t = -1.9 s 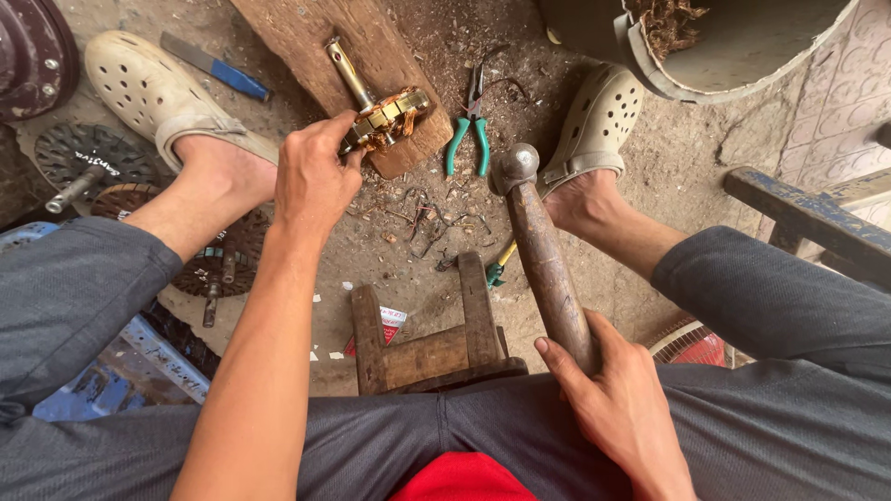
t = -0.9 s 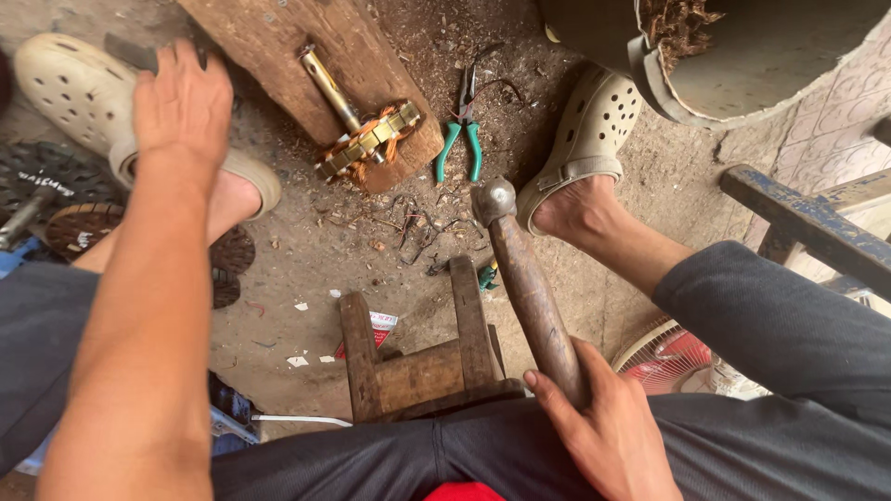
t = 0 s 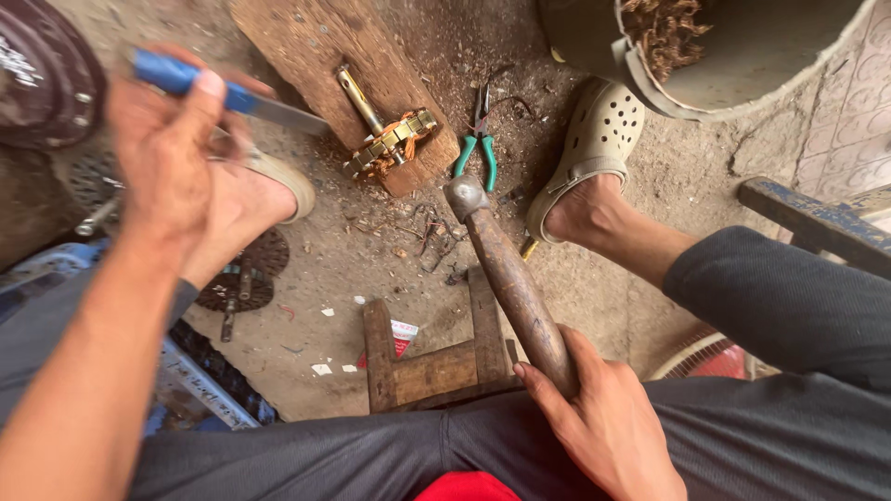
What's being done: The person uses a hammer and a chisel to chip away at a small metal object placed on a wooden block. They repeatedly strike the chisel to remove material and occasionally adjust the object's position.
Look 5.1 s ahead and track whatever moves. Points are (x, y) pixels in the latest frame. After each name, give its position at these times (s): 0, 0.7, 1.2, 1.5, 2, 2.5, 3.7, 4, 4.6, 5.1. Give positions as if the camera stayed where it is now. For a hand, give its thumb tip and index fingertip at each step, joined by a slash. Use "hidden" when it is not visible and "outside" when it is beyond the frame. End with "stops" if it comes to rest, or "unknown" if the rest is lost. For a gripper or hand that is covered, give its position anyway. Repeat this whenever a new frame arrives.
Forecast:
ball-peen hammer with wooden handle: (505, 278) (529, 302) (532, 300) (537, 309) (449, 231) (571, 279) (570, 222) (543, 233) (539, 241) (522, 213)
flat chisel with blue handle: (230, 95) (323, 176) (328, 161) (343, 172) (389, 157) (382, 173) (211, 125) (331, 167) (361, 159) (350, 178)
copper-wound motor stator with shaft: (390, 142) (390, 142) (390, 142) (390, 142) (390, 142) (390, 142) (390, 142) (390, 142) (386, 155) (377, 196)
left hand: (217, 90)/(199, 76) (320, 152)/(315, 158) (352, 147)/(349, 144) (372, 159)/(365, 123) (405, 184)/(376, 142) (397, 190)/(369, 141) (253, 118)/(266, 105) (341, 179)/(339, 142) (352, 179)/(343, 155) (370, 192)/(384, 171)
right hand: (520, 368)/(545, 328) (552, 424)/(574, 396) (561, 425)/(583, 391) (553, 453)/(581, 397) (484, 429)/(523, 362) (479, 461)/(515, 423) (557, 345)/(573, 315) (533, 305)/(550, 298) (526, 299)/(549, 297) (522, 272)/(546, 248)

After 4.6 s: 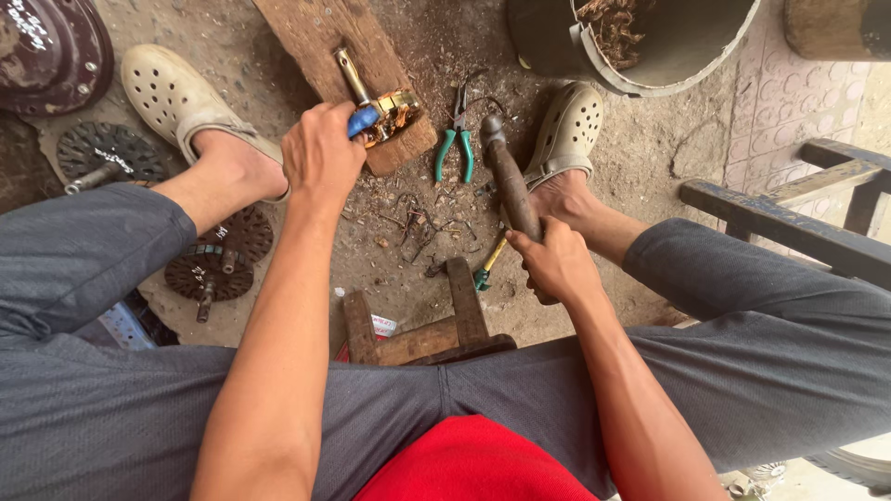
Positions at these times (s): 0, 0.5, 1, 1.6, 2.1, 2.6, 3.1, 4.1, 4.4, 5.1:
ball-peen hammer with wooden handle: (515, 199) (495, 194) (461, 170) stops
flat chisel with blue handle: (365, 120) (372, 103) (479, 208) (437, 161) (418, 146) (420, 151) (418, 144) (418, 158) (442, 155) (420, 143)
left hand: (357, 135)/(350, 113) (391, 110)/(401, 98) (476, 214)/(502, 197) (358, 128)/(355, 110) (369, 124)/(372, 117) (381, 145)/(376, 108) (379, 150)/(379, 107) (367, 127)/(381, 105) (376, 131)/(379, 113) (377, 137)/(384, 112)
right hand: (511, 233)/(528, 239) (500, 235)/(519, 216) (497, 205)/(480, 203) (458, 182)/(442, 155) (443, 163)/(425, 136) (440, 165)/(425, 144) (434, 160)/(422, 139) (420, 165)/(415, 158) (452, 166)/(443, 161) (442, 161)/(427, 134)

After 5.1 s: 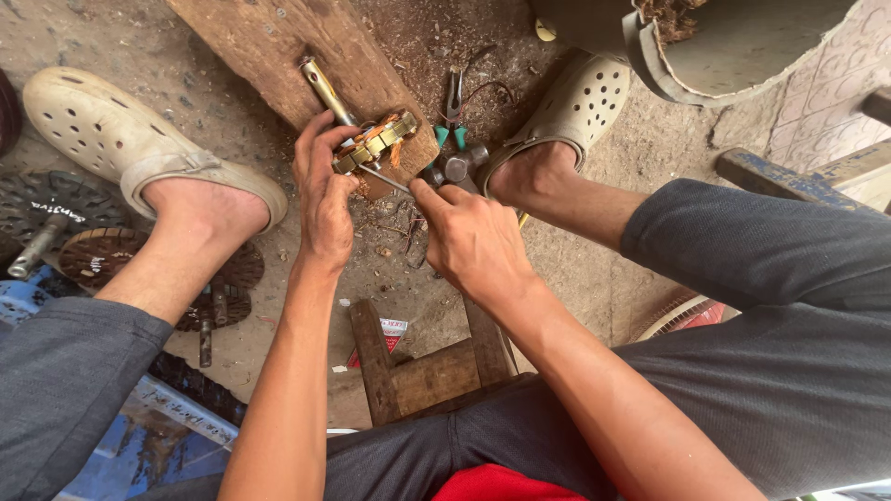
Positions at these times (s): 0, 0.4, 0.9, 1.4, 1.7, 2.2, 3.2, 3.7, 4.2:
flat chisel with blue handle: (408, 191) (397, 197) (396, 191) (376, 178) (366, 179) (375, 200) (389, 235) (405, 213) (396, 204)
copper-wound motor stator with shaft: (373, 141) (374, 145) (373, 145) (367, 140) (370, 143) (352, 153) (377, 162) (383, 152) (382, 155)
left hand: (351, 179)/(356, 133) (348, 178)/(354, 136) (350, 178)/(354, 138) (342, 172)/(352, 136) (344, 171)/(350, 134) (333, 169)/(354, 135) stops
right hand: (439, 214)/(416, 176) (424, 226)/(407, 191) (431, 237)/(419, 195) (401, 193)/(413, 178) (406, 194)/(407, 177) (377, 157)/(388, 150) (375, 216)/(409, 236) (421, 234)/(429, 226) (407, 222)/(411, 209)

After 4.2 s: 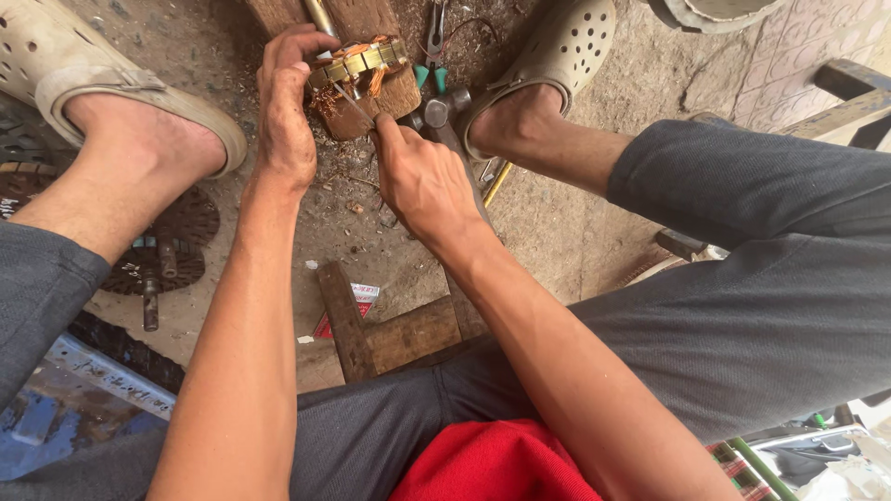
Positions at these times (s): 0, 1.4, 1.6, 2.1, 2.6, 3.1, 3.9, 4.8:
flat chisel with blue handle: (372, 122) (375, 127) (373, 126) (379, 112) (386, 130) (393, 146) hidden (387, 131)
left hand: (294, 69)/(333, 46) (306, 69)/(330, 42) (306, 70)/(330, 43) (308, 73)/(330, 46) (306, 79)/(329, 56) (306, 83)/(333, 54) (307, 76)/(329, 54) (326, 101)/(317, 59)
right hand: (383, 145)/(387, 130) (390, 149)/(391, 136) (390, 153)/(389, 124) (402, 139)/(397, 95) (396, 106)/(405, 101) (407, 158)/(419, 158) (340, 229)/(356, 240) (396, 149)/(397, 152)

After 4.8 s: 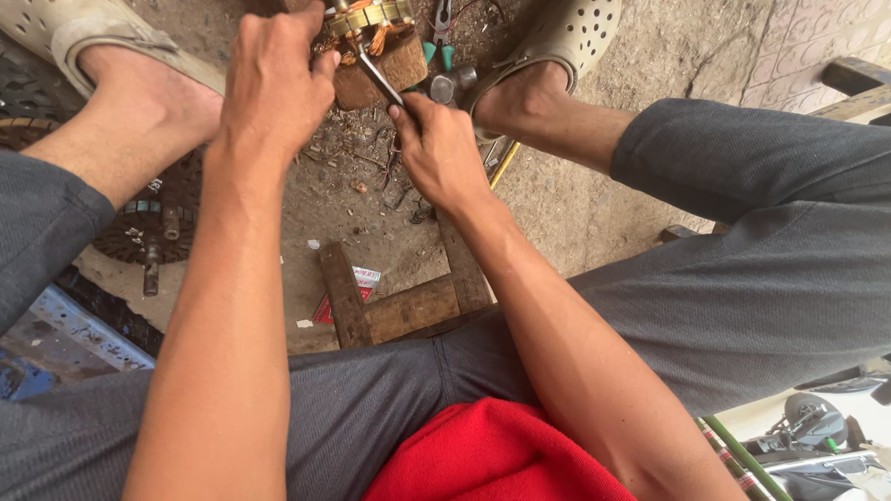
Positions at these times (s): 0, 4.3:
left hand: (333, 58)/(326, 18) (324, 61)/(327, 58)
right hand: (398, 108)/(398, 116) (334, 16)/(346, 67)

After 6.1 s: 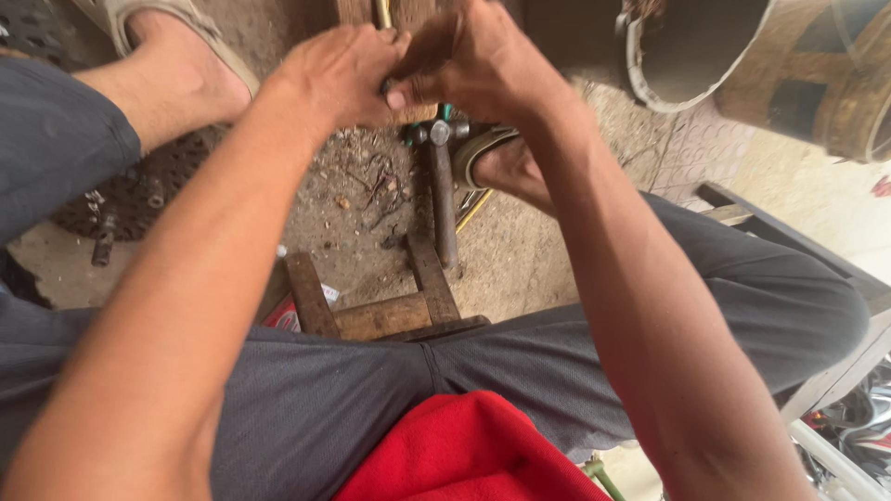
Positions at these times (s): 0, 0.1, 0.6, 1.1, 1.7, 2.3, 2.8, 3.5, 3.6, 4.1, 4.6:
ball-peen hammer with wooden handle: (443, 192) (443, 192) (443, 192) (458, 187) (504, 204) (474, 187) (574, 123) (544, 151) (611, 211) (502, 179) (514, 223)
flat chisel with blue handle: (391, 88) (389, 77) (381, 95) (380, 80) (404, 88) (417, 89) (429, 90) (437, 108) (443, 100) (476, 94) (422, 24)
copper-wound motor stator with shaft: (388, 31) (393, 29) (409, 55) (414, 51) (420, 71) (433, 69) (431, 71) (452, 83) (457, 75) (430, 88) (436, 82)
left hand: (386, 90)/(395, 49) (382, 96)/(393, 60) (371, 77)/(395, 31) (362, 82)/(405, 35) (390, 98)/(412, 61) (401, 99)/(419, 70) (409, 92)/(433, 59) (436, 105)/(438, 72) (426, 106)/(436, 78) (422, 102)/(418, 106) (411, 63)/(405, 51)
right hand: (392, 96)/(396, 67) (394, 94)/(399, 67) (421, 192)/(456, 173) (446, 168)/(465, 185) (500, 277)/(504, 265) (500, 252)/(513, 211) (555, 226)/(559, 234) (549, 231)/(562, 209) (547, 250)/(552, 226) (538, 235)/(560, 203) (510, 235)/(506, 257)

